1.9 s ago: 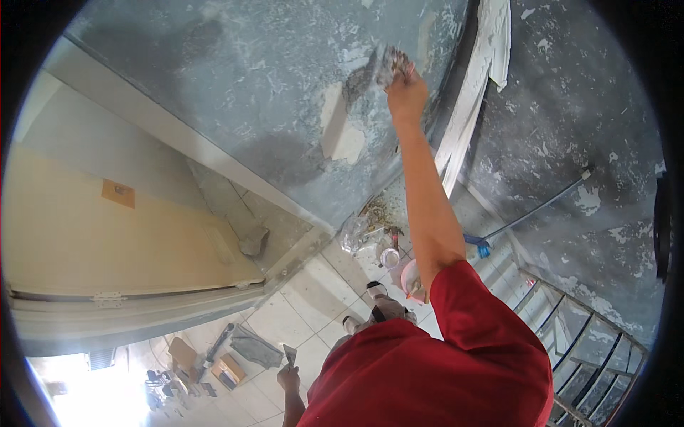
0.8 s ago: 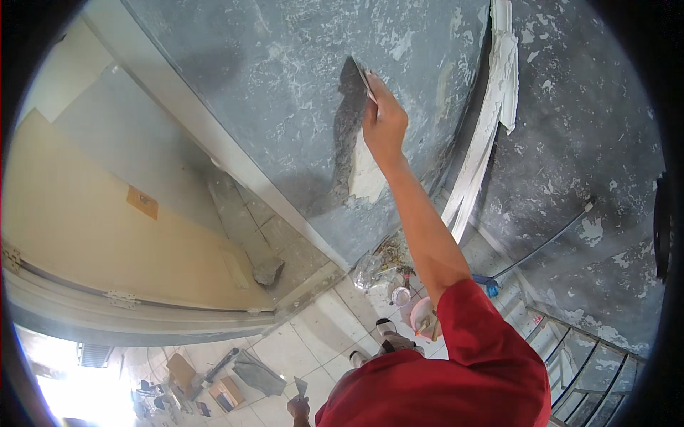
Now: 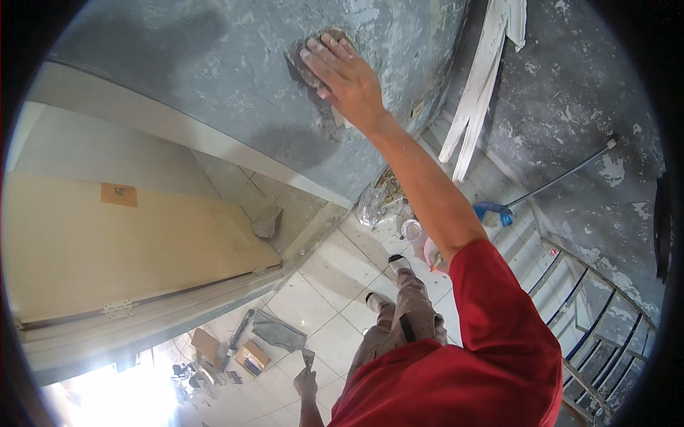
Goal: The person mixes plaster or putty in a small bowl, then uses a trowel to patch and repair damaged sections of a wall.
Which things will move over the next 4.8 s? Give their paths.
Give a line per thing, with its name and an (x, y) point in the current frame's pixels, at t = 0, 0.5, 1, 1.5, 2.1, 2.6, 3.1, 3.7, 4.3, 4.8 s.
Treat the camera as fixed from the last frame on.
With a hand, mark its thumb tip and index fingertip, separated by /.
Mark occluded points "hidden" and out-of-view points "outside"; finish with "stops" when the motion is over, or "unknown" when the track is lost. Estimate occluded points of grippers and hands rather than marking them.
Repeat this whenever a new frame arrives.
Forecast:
wide rusty metal scraper blade: (318, 60) (384, 172) (373, 145) (369, 146) (321, 145) (353, 150) (350, 129) (313, 85) (327, 155) (362, 192)
narrow putty knife: (308, 360) (294, 357) (295, 358) (300, 356) (300, 355) (304, 358) (316, 361) (312, 343) (291, 267) (316, 259)
left hand: (314, 372)/(312, 374) (296, 374)/(294, 372) (295, 375)/(292, 374) (301, 373)/(298, 369) (302, 371)/(300, 367) (309, 369)/(306, 367) (323, 372)/(320, 374) (317, 355)/(315, 356) (295, 315)/(274, 290) (318, 306)/(297, 278)
right hand: (323, 84)/(307, 56) (381, 184)/(383, 173) (372, 142)/(372, 142) (372, 144)/(371, 143) (334, 147)/(338, 140) (360, 151)/(367, 147) (357, 127)/(354, 126) (320, 80)/(327, 72) (349, 161)/(352, 124) (384, 206)/(381, 170)

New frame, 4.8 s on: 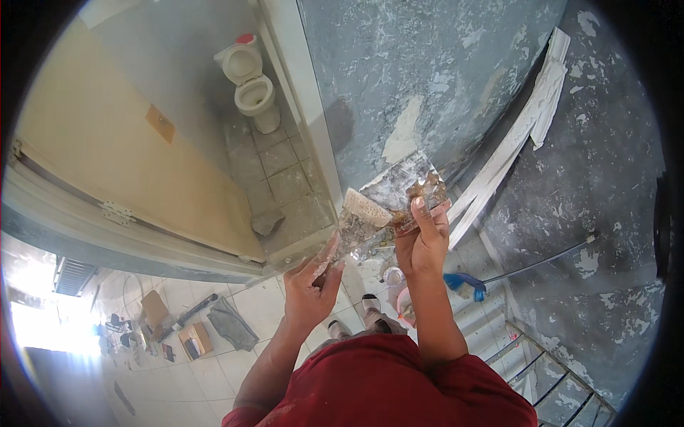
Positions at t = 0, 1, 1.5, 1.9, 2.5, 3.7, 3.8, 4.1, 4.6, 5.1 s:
wide rusty metal scraper blade: (406, 190) (416, 198) (415, 205) (404, 226) (413, 224) (418, 183) (419, 183) (417, 176) (409, 167) (417, 154)
narrow putty knife: (354, 227) (358, 218) (371, 209) (369, 194) (368, 226) (262, 354) (263, 354) (264, 348) (268, 348) (274, 347)
left hand: (336, 267)/(333, 236) (334, 256)/(334, 230) (349, 245)/(350, 219) (347, 227)/(345, 198) (339, 248)/(353, 232) (259, 364)/(258, 361) (259, 364)/(258, 362) (261, 359)/(260, 357) (264, 359)/(264, 358) (271, 359)/(270, 357)
right hand: (418, 202)/(422, 182) (428, 208)/(430, 194) (420, 219)/(424, 204) (414, 232)/(414, 225) (424, 224)/(422, 219) (423, 185)/(424, 184) (423, 185)/(424, 183) (422, 177)/(427, 180) (416, 168)/(412, 170) (416, 153)/(412, 155)

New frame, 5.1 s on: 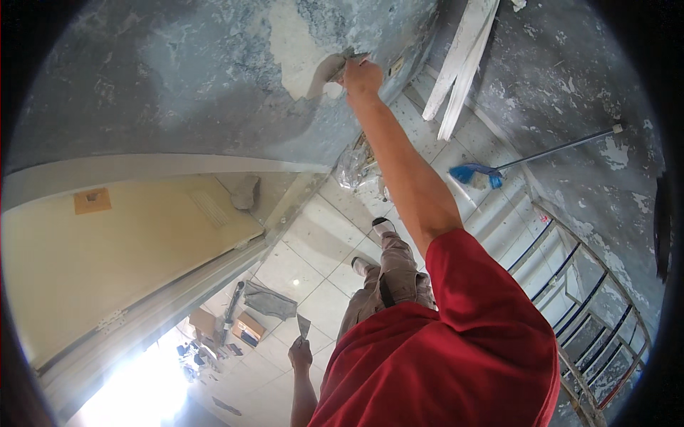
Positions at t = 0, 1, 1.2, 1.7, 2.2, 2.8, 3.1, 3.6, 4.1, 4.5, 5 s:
wide rusty metal scraper blade: (351, 62) (335, 53) (385, 33) (352, 60) (363, 76) (357, 58) (350, 65) (335, 66) (323, 160) (298, 224) (303, 259)
narrow putty knife: (303, 328) (309, 333) (311, 324) (310, 328) (302, 323) (313, 329) (310, 320) (313, 323) (285, 294) (277, 286) (264, 293)
left hand: (306, 342)/(304, 338) (311, 345)/(310, 341) (313, 339)/(312, 334) (311, 341)/(311, 340) (304, 335)/(302, 331) (314, 341)/(315, 341) (312, 334)/(313, 331) (314, 336)/(314, 334) (290, 315)/(279, 301) (284, 330)/(265, 302) (278, 333)/(257, 308)
right hand: (348, 61)/(345, 65) (341, 45)/(343, 44) (372, 47)/(380, 38) (351, 60)/(350, 60) (362, 72)/(360, 73) (366, 57)/(357, 55) (352, 68)/(346, 63) (346, 77)/(342, 66) (337, 173)/(334, 148) (327, 250)/(327, 208) (324, 293)/(326, 244)

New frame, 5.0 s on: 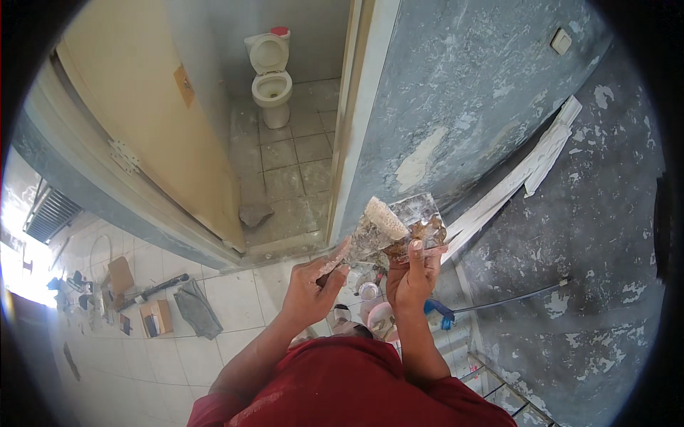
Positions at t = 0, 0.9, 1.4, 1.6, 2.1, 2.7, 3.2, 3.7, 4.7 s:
wide rusty metal scraper blade: (415, 224) (388, 254) (414, 249) (415, 250) (407, 255) (408, 239) (414, 200) (415, 188) (412, 188)
narrow putty knife: (371, 233) (375, 219) (372, 234) (374, 237) (377, 249) (306, 264) (249, 332) (252, 341) (255, 337)
left hand: (343, 272)/(345, 243) (346, 256)/(348, 231) (347, 263)/(350, 245) (348, 266)/(353, 247) (346, 275)/(364, 260) (295, 282)/(301, 268) (246, 343)/(243, 340) (248, 353)/(247, 349) (250, 349)/(249, 343)
right hand: (415, 245)/(427, 225) (400, 268)/(397, 264) (430, 259)/(429, 244) (427, 261)/(429, 245) (418, 263)/(418, 253) (417, 245)/(416, 238) (417, 201)/(415, 200) (418, 189)/(415, 189) (417, 188)/(417, 189)

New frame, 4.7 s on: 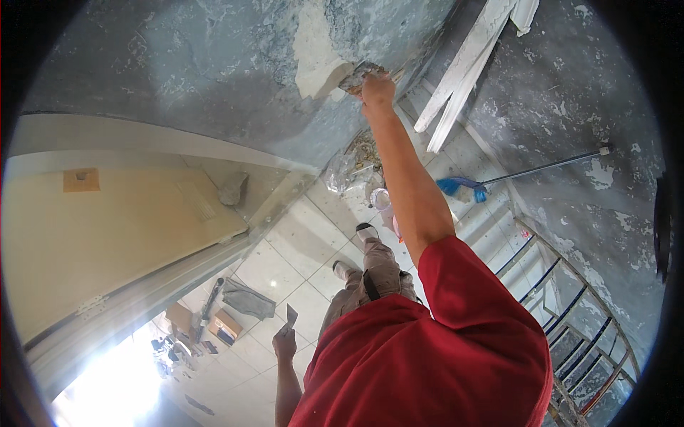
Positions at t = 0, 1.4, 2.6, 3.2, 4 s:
wide rusty metal scraper blade: (361, 78) (379, 167) (396, 267) (430, 235) (413, 227)
narrow putty knife: (291, 317) (287, 282) (333, 257) (369, 218) (408, 227)
left hand: (291, 332)/(289, 324) (286, 300)/(285, 290) (334, 271)/(336, 273) (371, 228)/(369, 231) (411, 235)/(406, 226)
right hand: (367, 76)/(369, 75) (393, 172)/(387, 158) (405, 261)/(405, 266) (432, 237)/(434, 236) (421, 238)/(428, 235)

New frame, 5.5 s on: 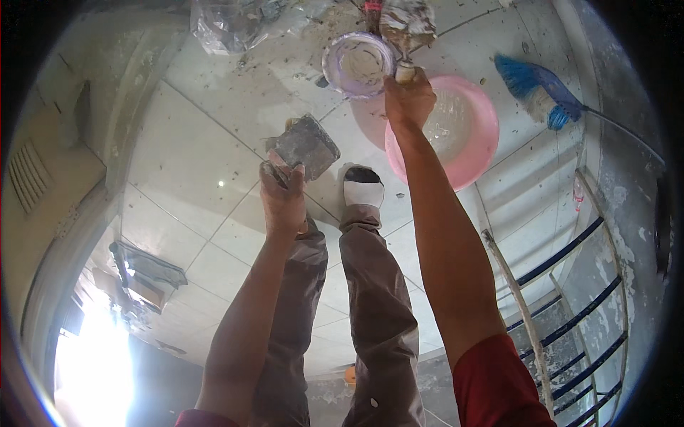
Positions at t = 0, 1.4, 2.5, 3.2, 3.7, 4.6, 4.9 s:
wide rusty metal scraper blade: (308, 147) (273, 126) stops
narrow putty knife: (278, 162) hidden (255, 139) stops
pointed trowel with wooden handle: (406, 30) outside (279, 5) (271, 10) (291, 28) (287, 40) (291, 55)
small purple plastic bowl: (358, 65) (284, 75) outside outside outside (278, 3) (281, 16)
small orange-handled paintbrush: (274, 149) (250, 150) stops
left hand: (299, 168)/(285, 165) (227, 86)/(242, 60) (223, 4)/outside (196, 9)/outside (201, 16)/outside (222, 1)/outside (238, 6)/outside
right hand: (389, 79)/(403, 76) (317, 46)/(329, 34) (353, 80)/(352, 39) (372, 87)/(371, 47) (341, 63)/(347, 57) (354, 83)/(349, 48) (380, 80)/(372, 60)

